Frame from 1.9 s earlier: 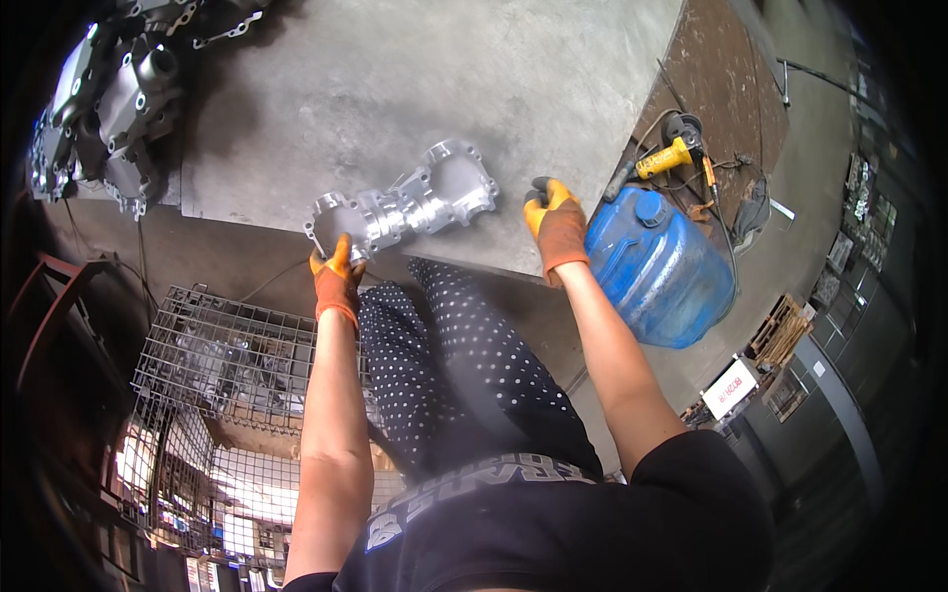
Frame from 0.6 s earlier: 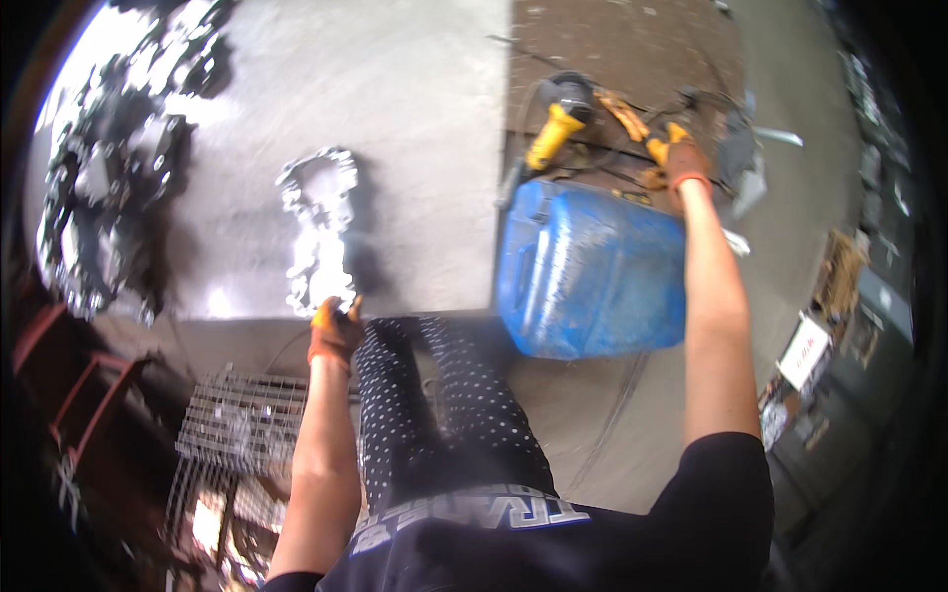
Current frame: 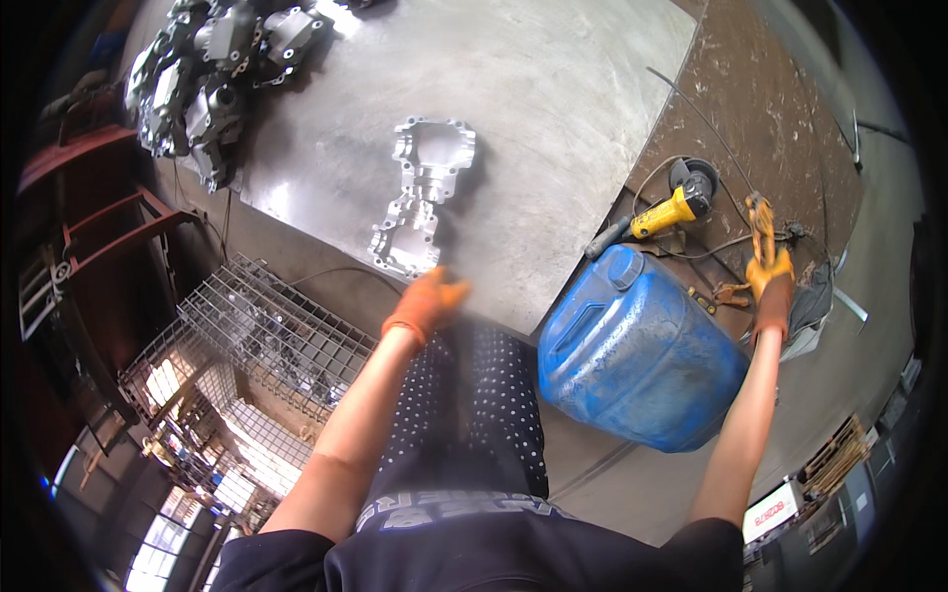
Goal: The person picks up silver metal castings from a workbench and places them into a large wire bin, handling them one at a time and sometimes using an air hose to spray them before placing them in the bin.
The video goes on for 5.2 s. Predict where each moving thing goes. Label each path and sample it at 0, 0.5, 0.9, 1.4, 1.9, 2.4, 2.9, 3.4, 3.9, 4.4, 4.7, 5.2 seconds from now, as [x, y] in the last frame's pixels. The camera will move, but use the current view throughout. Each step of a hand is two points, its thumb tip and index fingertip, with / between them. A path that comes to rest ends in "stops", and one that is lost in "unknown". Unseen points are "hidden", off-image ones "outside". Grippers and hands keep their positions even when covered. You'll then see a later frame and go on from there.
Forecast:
air blow gun with long nozzle: [761, 229] [539, 457] [464, 339] [449, 333] [420, 304] [508, 331] [711, 240] [677, 233] stops
silver metal casting: [422, 197] [422, 197] [422, 197] [422, 197] [422, 197] [429, 196] [442, 189] [391, 240] [306, 310] [268, 397] [275, 415] [304, 371]
left hand: [465, 283]/[450, 276] [476, 368]/[561, 358] [361, 325]/[369, 304] [327, 373]/[332, 369] [339, 333]/[344, 327] [444, 266]/[414, 219] [432, 250]/[431, 241] [407, 310]/[409, 282] [255, 368]/[263, 342] [247, 417]/[252, 397] [274, 437]/[275, 415] [304, 389]/[310, 376]
right hand: [753, 259]/[770, 251] [571, 475]/[600, 424] [474, 359]/[481, 332] [472, 358]/[474, 323] [445, 331]/[456, 294] [550, 361]/[534, 304] [708, 264]/[708, 250] [503, 209]/[510, 223] [348, 292]/[345, 286] [249, 388]/[258, 380] [242, 397]/[254, 392] [269, 362]/[265, 354]

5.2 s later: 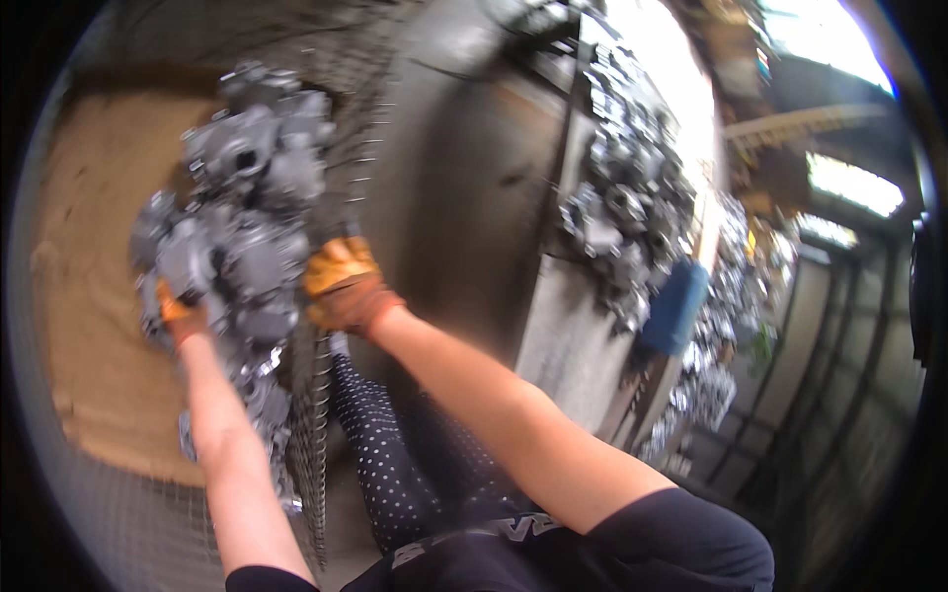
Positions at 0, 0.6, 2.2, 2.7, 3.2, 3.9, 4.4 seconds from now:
silver metal casting: [187, 266] [211, 334] hidden hidden hidden hidden hidden
silver metal casting: hidden hidden [660, 217] [717, 203] [705, 158] [311, 132] [286, 116]
left hand: [158, 283]/[173, 270] [211, 370]/[204, 347] [680, 221]/[678, 191] [722, 210]/[741, 186] [735, 170]/[745, 111] [273, 147]/[270, 136] [292, 121]/[255, 119]
right hand: [315, 306]/[318, 285] [459, 284]/[456, 261] [646, 231]/[639, 238] [704, 223]/[699, 214] [676, 184]/[668, 165] [495, 144]/[488, 124] [575, 323]/[568, 315]

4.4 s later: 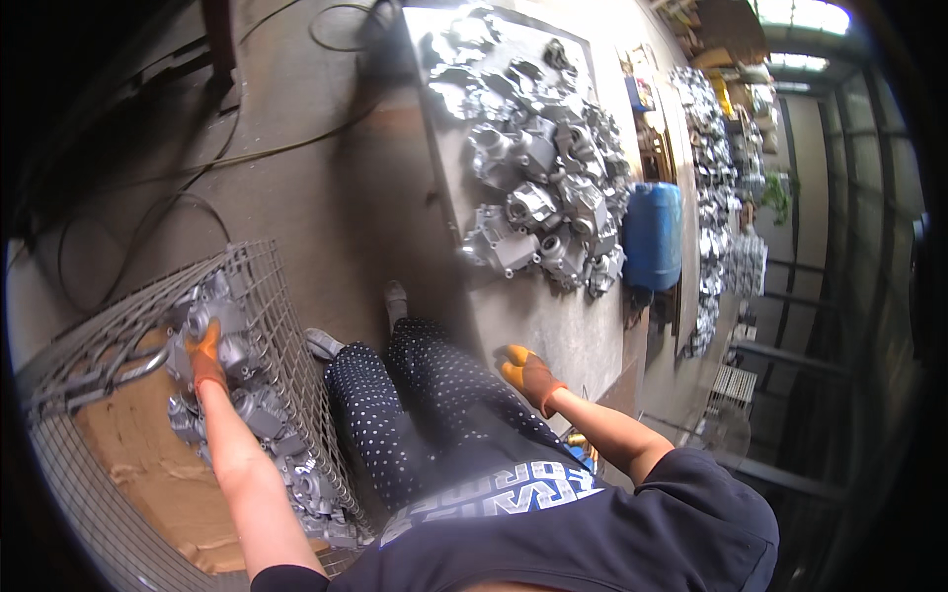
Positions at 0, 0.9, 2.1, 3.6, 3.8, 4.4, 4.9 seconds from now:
silver metal casting: [533, 204] [561, 212] [375, 330] [212, 418] [239, 411] hidden hidden
silver metal casting: hidden hidden hidden hidden hidden [565, 250] [545, 256]
left hand: [213, 323]/[191, 325] [545, 192]/[532, 171] [364, 365]/[312, 332] [206, 391]/[197, 410] [250, 396]/[230, 406] [449, 278]/[441, 263] [554, 258]/[529, 237]
right hand: [507, 363]/[501, 353] [574, 236]/[566, 231] [434, 330]/[399, 258] [91, 355]/[74, 294] [106, 397]/[67, 330] [554, 269]/[551, 266] [540, 280]/[542, 266]

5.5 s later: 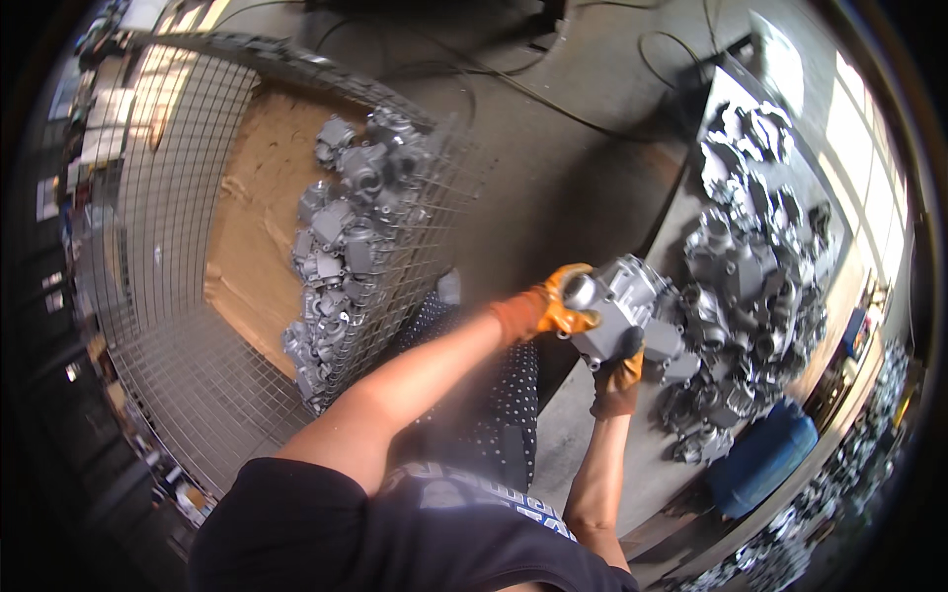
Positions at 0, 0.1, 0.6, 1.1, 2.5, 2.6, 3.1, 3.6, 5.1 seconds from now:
silver metal casting: [616, 308] [547, 272] [312, 197] [333, 194] hidden hidden hidden hidden hidden
silver metal casting: [705, 317] [705, 317] hidden hidden [687, 311] [690, 317] [607, 343] [327, 189] hidden
left hand: [597, 322]/[588, 270] [521, 288]/[514, 244] [300, 199]/[308, 203] [324, 195]/[313, 207] [693, 283]/[672, 277] [689, 294]/[672, 283] [572, 340]/[586, 325] [304, 220]/[315, 216] [648, 283]/[628, 275]
right hand: [626, 339]/[624, 318] [569, 310]/[582, 282] [303, 27]/outside [288, 30]/outside [696, 322]/[692, 326] [706, 330]/[698, 333] [619, 363]/[639, 350] [487, 351]/[496, 333] [644, 341]/[624, 342]

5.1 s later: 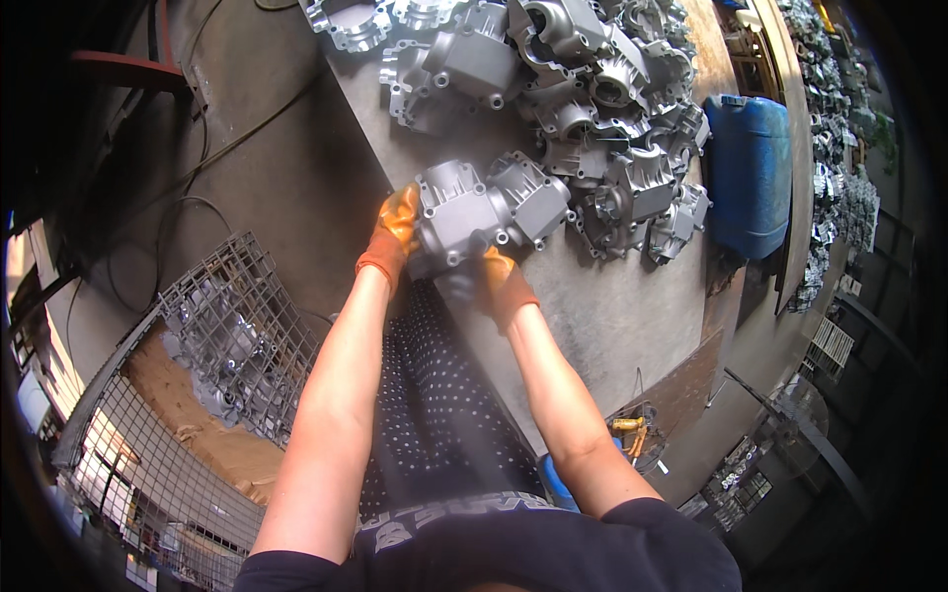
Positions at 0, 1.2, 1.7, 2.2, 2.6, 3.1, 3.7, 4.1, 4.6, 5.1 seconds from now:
silver metal casting: [459, 216] [189, 390] [167, 354] hidden hidden hidden hidden hidden hidden hidden
silver metal casting: [530, 198] [530, 198] [530, 198] [530, 198] [533, 202] [498, 227] [206, 393] [223, 366] hidden hidden
left hand: [416, 185]/[408, 190] [210, 413]/[196, 401] [182, 340]/[164, 349] [192, 380]/[180, 383] [440, 233]/[419, 185] [489, 225]/[462, 183] [209, 428]/[206, 412] [222, 391]/[232, 383] [214, 338]/[189, 334] [541, 56]/[535, 68]
right hand: [469, 239]/[462, 253] [274, 398]/[254, 362] [418, 405]/[416, 381] [481, 334]/[485, 325] [565, 231]/[567, 221] [530, 247]/[530, 230] [239, 416]/[231, 376] [399, 378]/[408, 351] [552, 201]/[554, 191] [559, 11]/[576, 0]

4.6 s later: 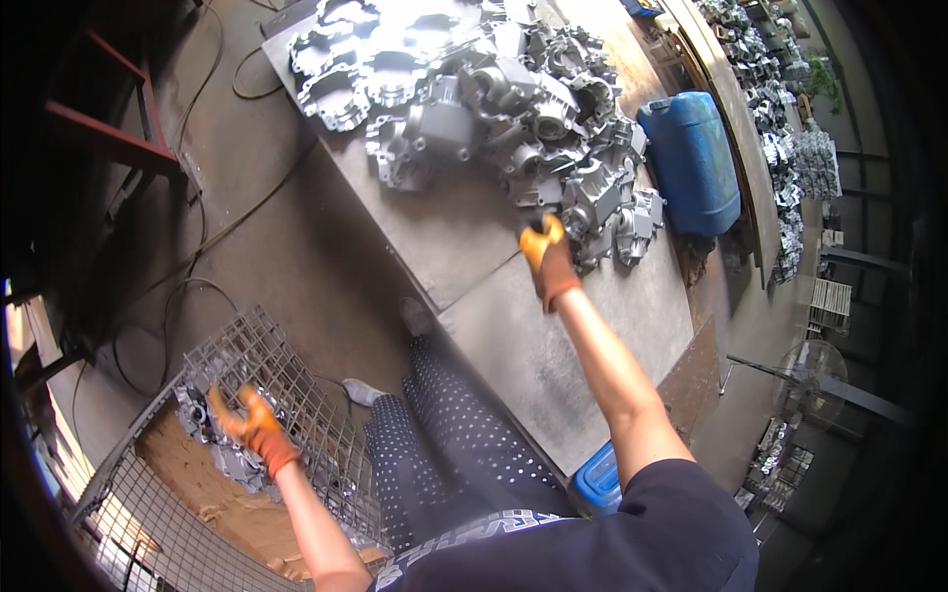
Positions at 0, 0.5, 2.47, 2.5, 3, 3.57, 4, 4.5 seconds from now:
silver metal casting: [507, 89] [491, 89] [219, 427] [218, 435] hidden hidden hidden hidden
silver metal casting: [441, 126] [441, 126] [441, 126] [441, 126] [441, 126] [446, 124] [462, 207] [362, 462]
left hand: [245, 389]/[219, 388] [490, 112]/[487, 123] [214, 420]/[209, 414] [213, 424]/[207, 419] [261, 417]/[235, 408] [352, 339]/[334, 318] [373, 274]/[348, 250] [306, 456]/[309, 417]
right hand: [523, 228]/[523, 221] [497, 71]/[509, 58] [220, 448]/[217, 429] [220, 451]/[217, 434] [450, 170]/[447, 179] [476, 161]/[467, 141] [496, 242]/[486, 224] [401, 424]/[394, 409]

